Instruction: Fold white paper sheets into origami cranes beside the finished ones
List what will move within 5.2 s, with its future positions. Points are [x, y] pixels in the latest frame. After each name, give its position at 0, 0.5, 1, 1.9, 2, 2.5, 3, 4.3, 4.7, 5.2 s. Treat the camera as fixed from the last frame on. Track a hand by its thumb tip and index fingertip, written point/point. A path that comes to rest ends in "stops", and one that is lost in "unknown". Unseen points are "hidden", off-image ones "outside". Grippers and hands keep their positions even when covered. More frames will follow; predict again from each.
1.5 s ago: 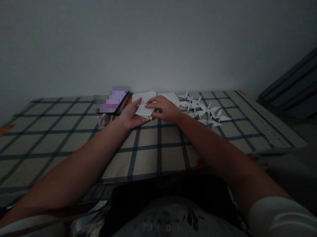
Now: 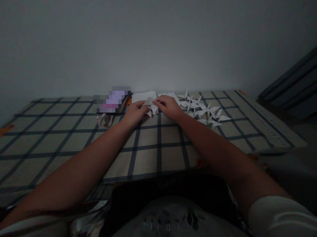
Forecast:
left hand: [151, 108]/[153, 106] [153, 106]/[154, 104] [150, 102]/[149, 102] [154, 107]/[153, 104] [154, 108]/[154, 104] [156, 110]/[156, 104] [156, 110]/[155, 104] [155, 110]/[149, 97] [155, 110]/[151, 99] [152, 107]/[147, 96]
right hand: [152, 102]/[156, 107] [153, 104]/[156, 107] [155, 98]/[152, 100] [151, 106]/[156, 105] [151, 106]/[157, 105] [151, 107]/[157, 106] [150, 106]/[157, 105] [154, 104]/[155, 99] [154, 106]/[154, 99] [153, 104]/[155, 105]

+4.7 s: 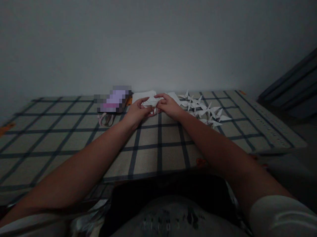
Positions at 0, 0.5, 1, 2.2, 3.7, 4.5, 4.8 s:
white folded origami paper: [151, 104] [148, 101] [148, 101] [154, 103] [150, 111] [152, 101] [154, 100]
left hand: [155, 110]/[151, 98] [152, 106]/[147, 96] [152, 106]/[147, 96] [154, 105]/[151, 100] [151, 97]/[148, 103] [145, 92]/[152, 97] [147, 95]/[152, 100]
right hand: [155, 106]/[155, 99] [153, 103]/[155, 104] [152, 106]/[155, 111] [155, 102]/[156, 103] [150, 108]/[151, 110] [155, 99]/[156, 99] [155, 98]/[155, 99]

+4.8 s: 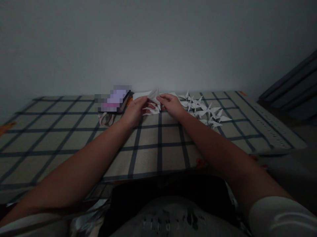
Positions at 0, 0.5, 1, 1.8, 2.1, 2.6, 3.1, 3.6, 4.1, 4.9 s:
white folded origami paper: [155, 100] [155, 101] [153, 102] [157, 106] [155, 103] [154, 109] stops
left hand: [148, 95]/[152, 100] [150, 97]/[154, 102] [148, 96]/[152, 104] [154, 102]/[154, 108] [153, 100]/[152, 106] [155, 103]/[152, 107] [156, 105]/[153, 110] [157, 107]/[152, 111] [157, 108]/[152, 112] unknown
right hand: [156, 98]/[156, 99] [155, 98]/[157, 100] [154, 102]/[156, 103] [154, 103]/[159, 107] [152, 103]/[155, 103] [154, 102]/[158, 105] [155, 101]/[158, 104] [156, 98]/[157, 102] [155, 99]/[156, 102] [157, 98]/[158, 101]

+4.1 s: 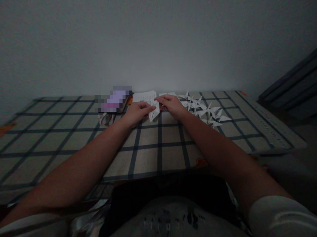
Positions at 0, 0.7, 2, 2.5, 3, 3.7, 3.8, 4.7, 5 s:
white folded origami paper: [155, 110] [155, 109] [154, 104] [155, 104] [156, 104] [158, 100] [157, 100] [157, 101] [153, 106]
right hand: [154, 99]/[156, 102] [157, 98]/[158, 101] [153, 101]/[157, 104] [152, 103]/[156, 104] [154, 102]/[159, 102] [155, 99]/[162, 101] [155, 99]/[162, 101] [155, 99]/[163, 100] [152, 104]/[157, 103]

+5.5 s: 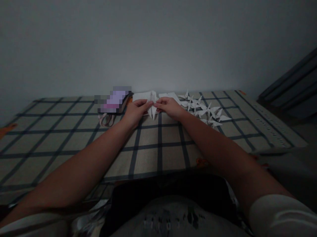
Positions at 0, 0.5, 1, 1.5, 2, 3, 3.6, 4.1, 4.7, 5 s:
white folded origami paper: [153, 107] [150, 112] [149, 115] [151, 112] [152, 110] [155, 106] [148, 105] [149, 108] [152, 106] [152, 106]
right hand: [152, 105]/[156, 106] [151, 111]/[154, 111] [150, 113]/[153, 114] [150, 107]/[158, 109] [152, 99]/[158, 104] [158, 91]/[161, 100] [153, 105]/[151, 99] [153, 105]/[154, 105] [155, 102]/[155, 104] [154, 101]/[155, 103]

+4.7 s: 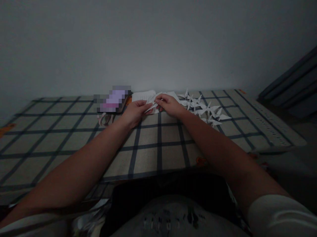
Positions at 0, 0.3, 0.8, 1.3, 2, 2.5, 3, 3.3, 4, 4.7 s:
white folded origami paper: [152, 105] [152, 105] [151, 102] [152, 105] [152, 106] [154, 108] [153, 104] [153, 105] [149, 101] [147, 100]
left hand: [155, 105]/[152, 105] [153, 105]/[151, 107] [153, 103]/[152, 102] [154, 104]/[150, 109] [153, 105]/[147, 109] [155, 106]/[152, 107] [154, 107]/[152, 107] [155, 106]/[152, 107] [153, 103]/[150, 104] [152, 101]/[150, 102]
right hand: [154, 101]/[155, 103] [153, 101]/[154, 103] [154, 101]/[155, 102] [153, 101]/[154, 102] [154, 102]/[158, 94] [155, 102]/[156, 95] [153, 103]/[156, 107] [153, 103]/[156, 107] [151, 106]/[155, 110] [151, 107]/[155, 111]

